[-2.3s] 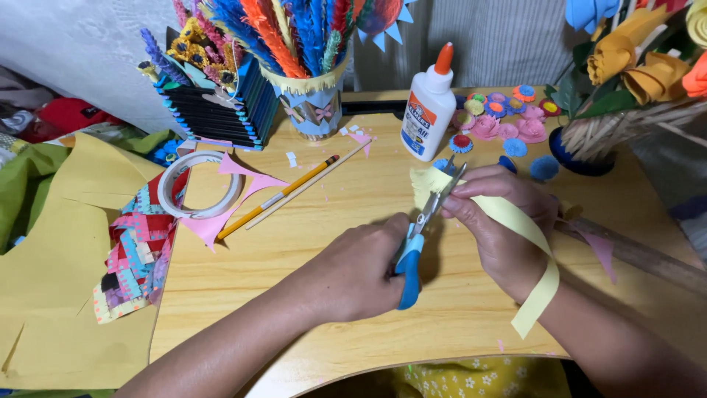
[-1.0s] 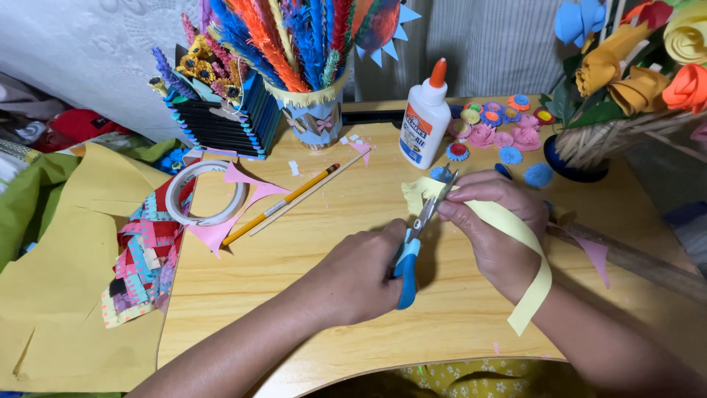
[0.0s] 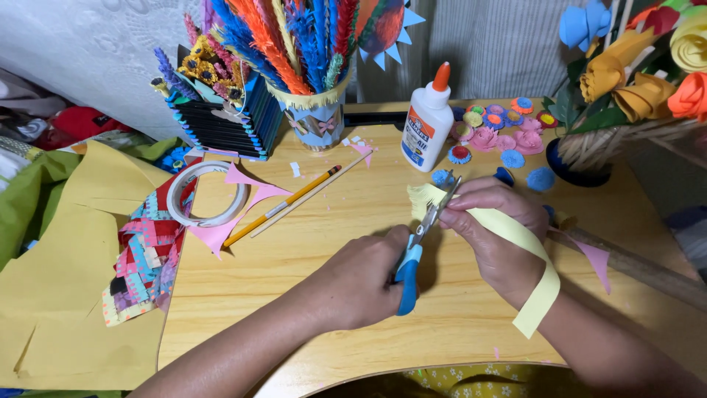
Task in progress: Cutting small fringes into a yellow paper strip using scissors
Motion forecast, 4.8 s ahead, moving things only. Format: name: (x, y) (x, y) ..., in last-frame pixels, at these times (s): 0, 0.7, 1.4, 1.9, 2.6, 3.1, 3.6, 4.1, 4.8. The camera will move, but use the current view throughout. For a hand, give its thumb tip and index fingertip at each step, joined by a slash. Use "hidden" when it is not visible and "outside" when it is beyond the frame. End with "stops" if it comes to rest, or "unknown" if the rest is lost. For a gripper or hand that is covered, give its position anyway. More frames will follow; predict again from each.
yellow paper strip: (500, 224) (497, 224) (515, 210) (503, 222) stops
right hand: (439, 212)/(452, 208) (438, 214)/(449, 207) (467, 198)/(469, 187) (452, 207)/(455, 206) stops

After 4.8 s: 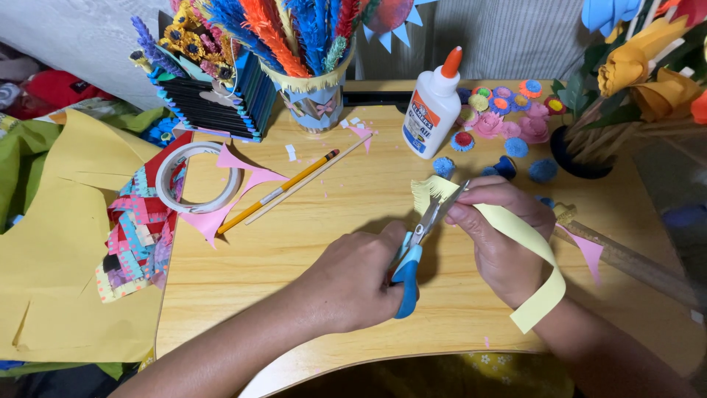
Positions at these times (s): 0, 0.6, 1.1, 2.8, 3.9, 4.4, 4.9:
blue-handled scissors: (414, 240) (414, 240) (415, 238) (425, 300) hidden hidden (374, 342)
yellow paper strip: (506, 222) (504, 222) (503, 222) (520, 198) (502, 183) (498, 185) (508, 189)
left hand: (399, 288)/(396, 262) (399, 283)/(394, 261) (401, 283)/(397, 259) (448, 377)/(471, 360) unknown
right hand: (450, 206)/(458, 203) (448, 205)/(458, 202) (447, 208)/(455, 204) (479, 183)/(480, 175) (462, 173)/(472, 155) (459, 173)/(467, 156) (472, 176)/(478, 164)

